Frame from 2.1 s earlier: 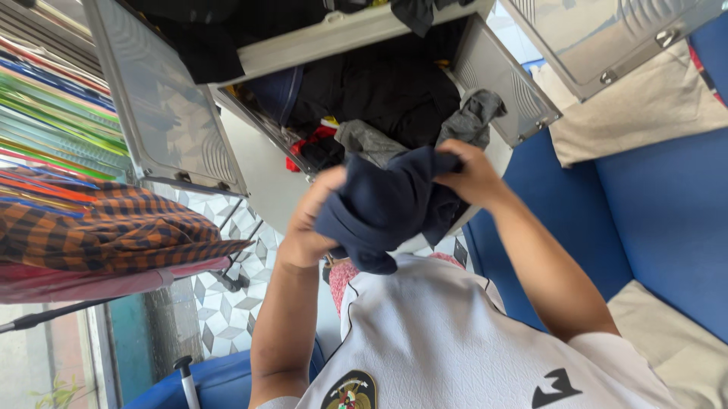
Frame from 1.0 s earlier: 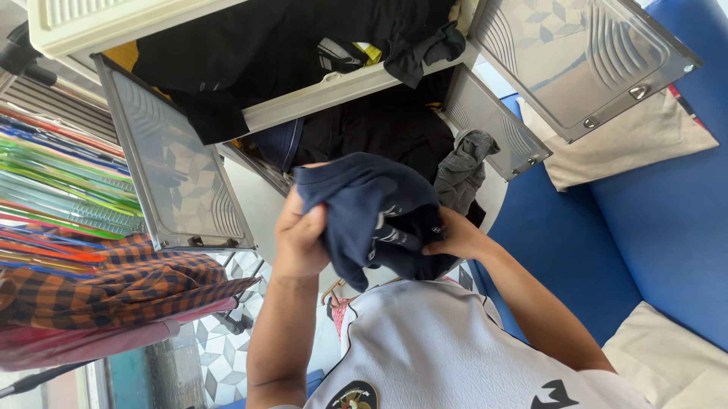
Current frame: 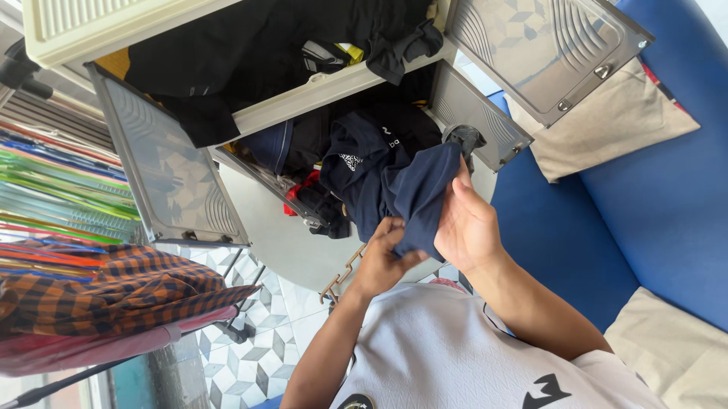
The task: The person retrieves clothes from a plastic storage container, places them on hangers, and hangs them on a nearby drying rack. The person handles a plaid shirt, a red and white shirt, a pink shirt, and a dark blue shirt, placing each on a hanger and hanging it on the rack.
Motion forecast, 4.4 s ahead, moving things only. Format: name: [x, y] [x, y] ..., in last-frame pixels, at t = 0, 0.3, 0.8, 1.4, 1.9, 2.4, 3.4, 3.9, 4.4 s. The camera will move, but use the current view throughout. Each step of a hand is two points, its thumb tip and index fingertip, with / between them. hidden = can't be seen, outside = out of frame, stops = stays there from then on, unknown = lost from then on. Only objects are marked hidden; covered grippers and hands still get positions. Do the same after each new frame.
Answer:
dark blue shirt: [389, 187] [382, 190] [388, 199] [389, 200] [388, 208] [391, 205] [384, 205] [398, 224] [393, 223]
left hand: [426, 259]/[418, 237] [405, 248]/[393, 247] [418, 266]/[418, 260] [402, 259]/[399, 270] [388, 244]/[388, 251] [425, 278]/[399, 228] [365, 238]/[367, 221] [364, 232]/[372, 215] [355, 229]/[363, 217]
right hand: [459, 181]/[445, 149] [430, 227]/[427, 176] [444, 237]/[443, 219] [437, 245]/[437, 222] [430, 276]/[420, 229] [447, 257]/[429, 252] [424, 255]/[418, 229] [420, 257]/[419, 206] [433, 245]/[435, 229]

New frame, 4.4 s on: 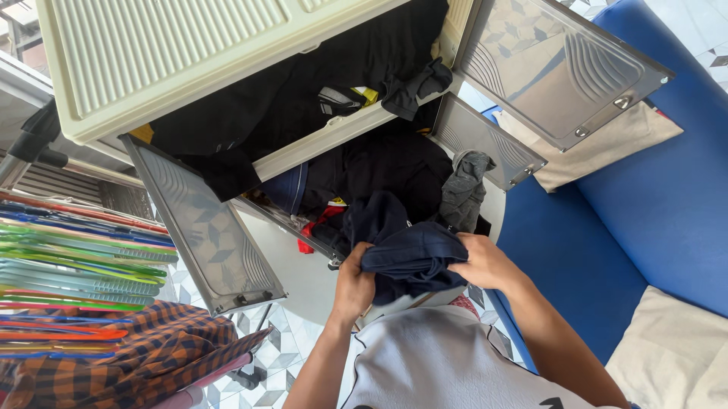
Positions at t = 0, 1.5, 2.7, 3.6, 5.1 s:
dark blue shirt: [407, 250] [411, 268] [411, 256] [396, 251] [433, 269]
left hand: [371, 262]/[378, 249] [391, 284]/[398, 261] [379, 264]/[388, 259] [361, 269]/[366, 252] [391, 273]/[403, 266]
right hand: [449, 268]/[448, 251] [441, 277]/[436, 240] [439, 249]/[448, 206] [423, 260]/[432, 224] [492, 269]/[438, 249]

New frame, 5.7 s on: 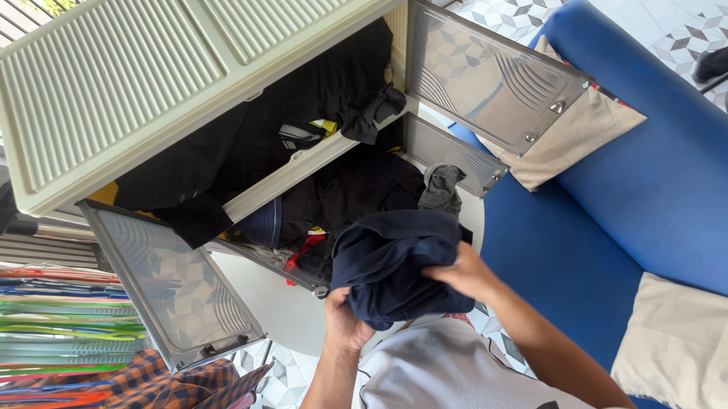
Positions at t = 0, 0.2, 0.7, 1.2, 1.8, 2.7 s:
dark blue shirt: [398, 267] [392, 281] [404, 241] [408, 235] [426, 263] [401, 284]
left hand: [349, 285]/[372, 263] [350, 285]/[377, 271] [329, 264]/[349, 239] [318, 234]/[343, 223] [375, 271]/[403, 255] [349, 267]/[370, 248]
right hand: [425, 276]/[425, 249] [417, 285]/[430, 246] [471, 224]/[463, 194] [488, 184]/[458, 176] [478, 195]/[443, 198] [440, 257]/[408, 263]

